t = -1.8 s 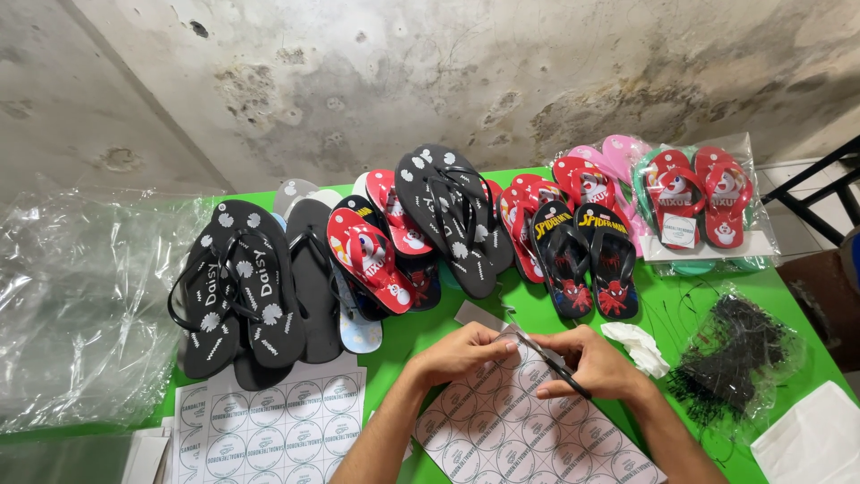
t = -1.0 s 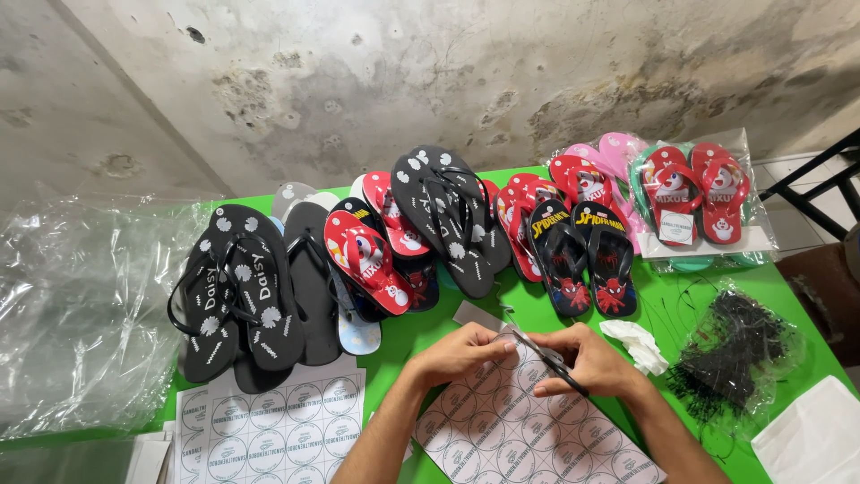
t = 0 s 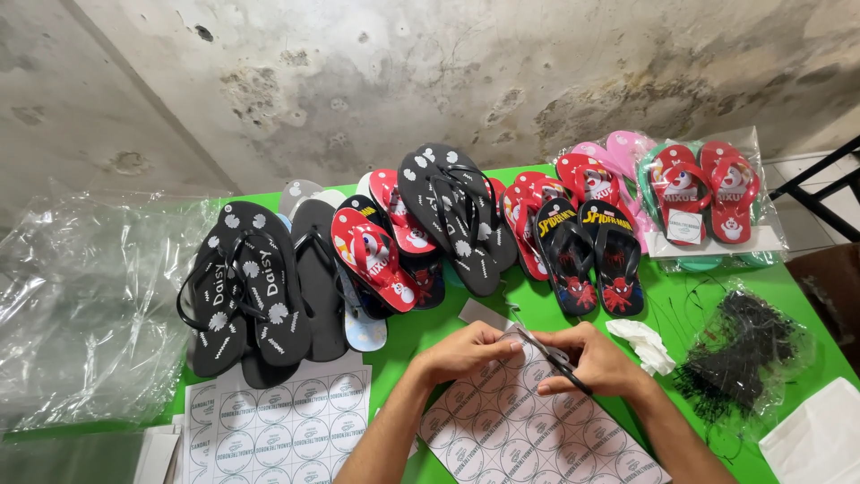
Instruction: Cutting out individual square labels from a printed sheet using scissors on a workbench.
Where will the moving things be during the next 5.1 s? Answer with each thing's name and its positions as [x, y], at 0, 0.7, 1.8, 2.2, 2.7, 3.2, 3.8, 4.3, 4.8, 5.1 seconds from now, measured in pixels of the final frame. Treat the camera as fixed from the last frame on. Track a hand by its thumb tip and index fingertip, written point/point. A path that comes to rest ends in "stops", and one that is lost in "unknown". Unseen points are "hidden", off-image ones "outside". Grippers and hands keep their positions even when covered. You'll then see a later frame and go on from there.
black-handled scissors: [554, 358] [553, 358] [551, 358] [552, 359] [579, 336] [591, 349] [595, 349] [623, 288] [657, 332] [661, 306]
printed label sheet: [531, 429] [531, 429] [528, 428] [528, 428] [528, 426] [542, 425] [550, 411] [559, 382] [545, 326] [539, 308]
thin white paper strip: hidden hidden hidden [508, 318] [542, 319] [569, 321] [532, 302] [545, 292] [578, 335] [601, 365]
left hand: [522, 346]/[486, 357] [522, 347]/[500, 367] [520, 343]/[491, 358] [519, 343]/[495, 361] [517, 340]/[510, 363] [510, 327]/[512, 347] [485, 320]/[490, 340] [451, 280]/[481, 298] [433, 280]/[466, 271] [430, 272]/[467, 262]
right hand: [538, 392]/[520, 338] [538, 393]/[519, 338] [535, 391]/[516, 339] [536, 391]/[516, 338] [559, 367]/[557, 285] [584, 385]/[550, 300] [583, 389]/[556, 300] [605, 322]/[588, 292] [615, 314]/[607, 308] [646, 317]/[631, 309]

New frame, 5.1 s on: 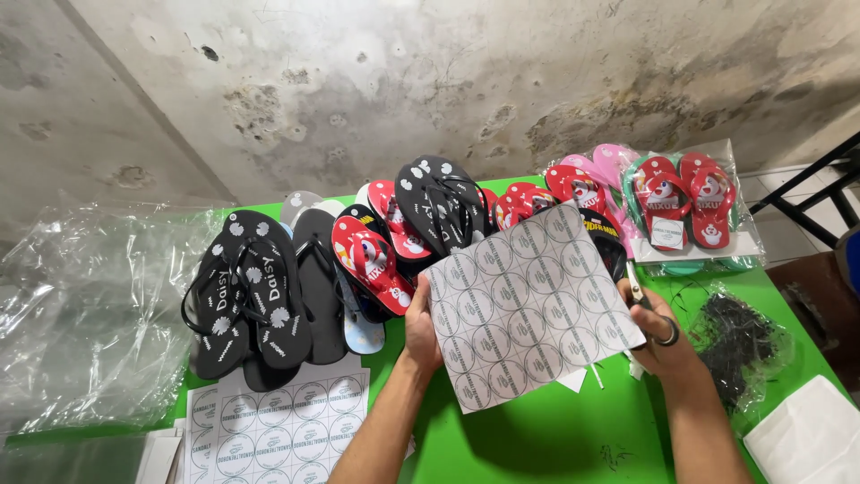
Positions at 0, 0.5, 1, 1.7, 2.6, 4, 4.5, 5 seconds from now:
black-handled scissors: [644, 304] [645, 295] [648, 294] [634, 298] [523, 378] [530, 363] stops
printed label sheet: [529, 307] [548, 260] [542, 275] [532, 276] [539, 269] stops
left hand: [426, 274]/[461, 264] [471, 306]/[496, 284] [489, 310]/[518, 320] [504, 323]/[514, 328] [506, 325]/[507, 325] [515, 331]/[511, 326] stops
right hand: [630, 313]/[616, 308] [616, 288]/[633, 276] [609, 293]/[629, 279] [602, 297]/[629, 272] [500, 392]/[506, 382] [505, 375]/[515, 364] stops

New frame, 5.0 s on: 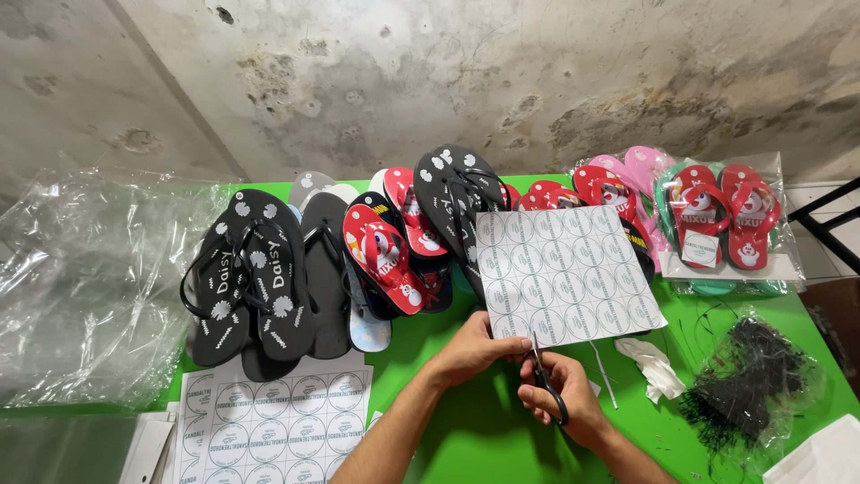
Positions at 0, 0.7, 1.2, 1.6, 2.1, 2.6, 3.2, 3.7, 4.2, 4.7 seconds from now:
right hand: [518, 389]/[525, 377] [518, 387]/[526, 377] [518, 386]/[526, 377] [519, 386]/[525, 375] [522, 390]/[528, 377] [524, 386]/[528, 373] [525, 389]/[532, 365] [526, 388]/[531, 351] stops

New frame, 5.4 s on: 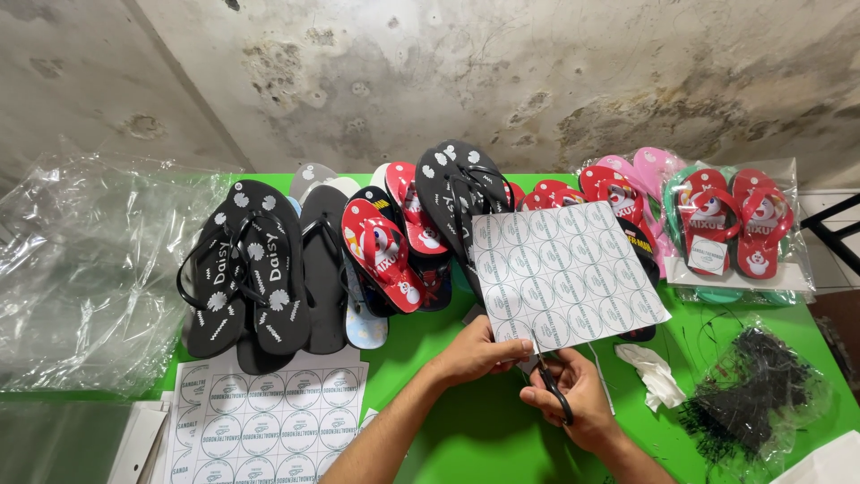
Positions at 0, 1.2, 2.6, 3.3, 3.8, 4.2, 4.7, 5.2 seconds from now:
right hand: [522, 392]/[531, 363] [522, 391]/[533, 369] [520, 389]/[534, 380] stops

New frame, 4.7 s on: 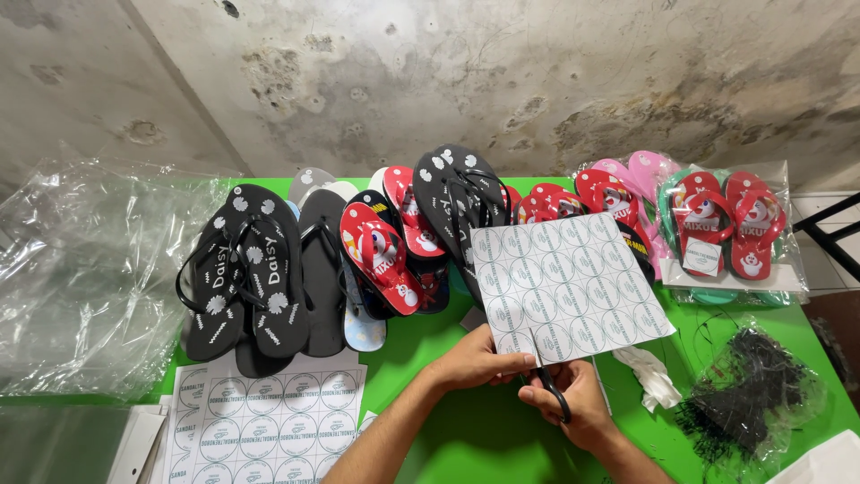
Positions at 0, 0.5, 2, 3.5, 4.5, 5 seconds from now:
black-handled scissors: [543, 375] [543, 375] [543, 375] [543, 402] [536, 398] [569, 359]
printed label sheet: [570, 289] [570, 289] [574, 292] [561, 301] [507, 272] [468, 255]
left hand: [534, 361]/[525, 367] [533, 361]/[525, 367] [534, 361]/[522, 369] [513, 330]/[525, 322] [491, 329]/[492, 307] [511, 333]/[497, 312]
right hand: [517, 392]/[536, 389] [517, 392]/[531, 385] [516, 392]/[526, 385] [507, 408]/[532, 411] [514, 423]/[503, 371] [537, 365]/[545, 340]

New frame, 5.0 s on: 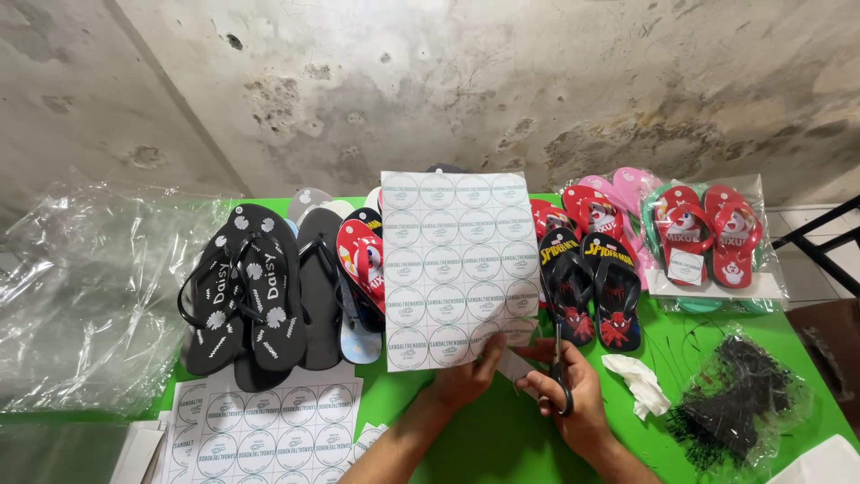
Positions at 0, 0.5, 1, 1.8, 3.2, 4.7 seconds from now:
black-handled scissors: [559, 368] [566, 371] [550, 394] [532, 394] stops
left hand: [503, 343]/[488, 323] [501, 341]/[500, 366] [504, 333]/[494, 365] [518, 356]/[507, 386] stops
right hand: [528, 374]/[536, 350] [537, 377]/[539, 338] [518, 406]/[527, 377] [507, 412]/[513, 391] stops

